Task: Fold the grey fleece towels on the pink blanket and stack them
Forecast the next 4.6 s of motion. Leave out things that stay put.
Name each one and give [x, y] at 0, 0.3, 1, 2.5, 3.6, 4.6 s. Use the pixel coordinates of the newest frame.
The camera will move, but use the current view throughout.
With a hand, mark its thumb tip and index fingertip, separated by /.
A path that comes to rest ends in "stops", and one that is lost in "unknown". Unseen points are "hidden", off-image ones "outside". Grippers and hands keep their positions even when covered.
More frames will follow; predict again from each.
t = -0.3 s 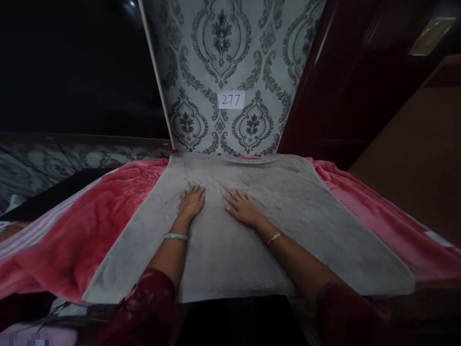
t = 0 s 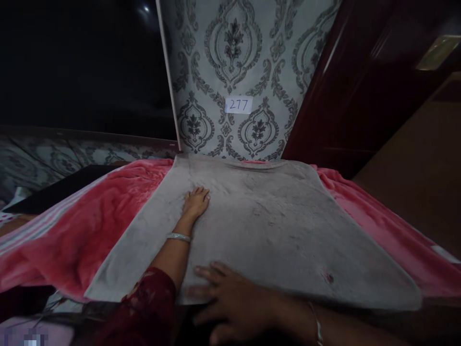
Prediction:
left hand: [207, 197]/[209, 191] [219, 202]/[219, 193] [158, 222]/[144, 210] [222, 201]/[222, 192] stops
right hand: [207, 343]/[186, 316] [241, 216]/[238, 202] [245, 216]/[243, 204] [316, 252]/[297, 235] [268, 199]/[268, 188] [291, 217]/[282, 206]

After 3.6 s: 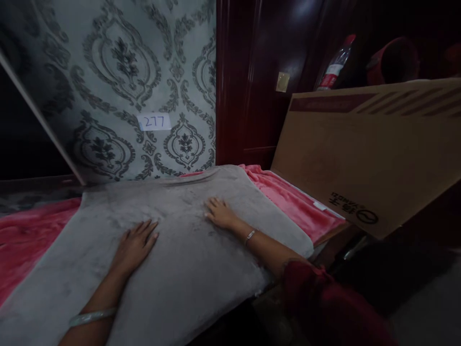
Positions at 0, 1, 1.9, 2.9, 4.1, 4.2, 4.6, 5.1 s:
left hand: [154, 235]/[156, 224] [155, 235]/[157, 224] [154, 237]/[157, 225] [89, 236]/[82, 228] outside outside outside outside
right hand: [206, 214]/[206, 203] [228, 225]/[221, 216] [219, 200]/[219, 191] [184, 199]/[185, 192] [57, 292]/[35, 294] [46, 312]/[11, 322] [126, 242]/[125, 231] outside

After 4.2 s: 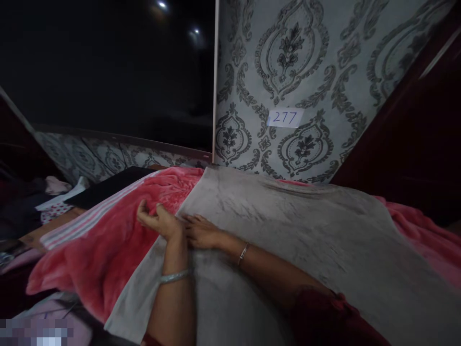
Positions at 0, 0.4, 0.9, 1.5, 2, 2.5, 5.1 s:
left hand: [158, 206]/[145, 201] [162, 209]/[159, 203] [159, 233]/[161, 228] [166, 235]/[169, 224] [168, 233]/[171, 226] [210, 201]/[205, 198] [220, 217]/[218, 205]
right hand: [183, 236]/[171, 229] [228, 215]/[227, 204] [155, 330]/[139, 307] outside outside/[279, 314] [348, 267]/[346, 241] [422, 260]/[442, 261]

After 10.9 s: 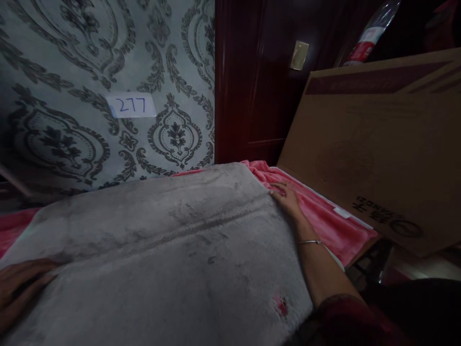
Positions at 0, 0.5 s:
right hand: [269, 192]/[268, 187] [261, 204]/[258, 201]

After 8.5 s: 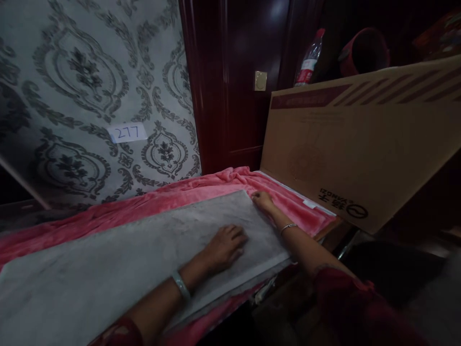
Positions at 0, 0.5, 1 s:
grey fleece towel: [151, 262] [154, 258] [168, 250]
left hand: [243, 251]/[248, 240] [244, 260]/[258, 245] [246, 256]/[255, 240]
right hand: [252, 198]/[250, 200] [242, 193]/[244, 196] [254, 206]/[253, 206]

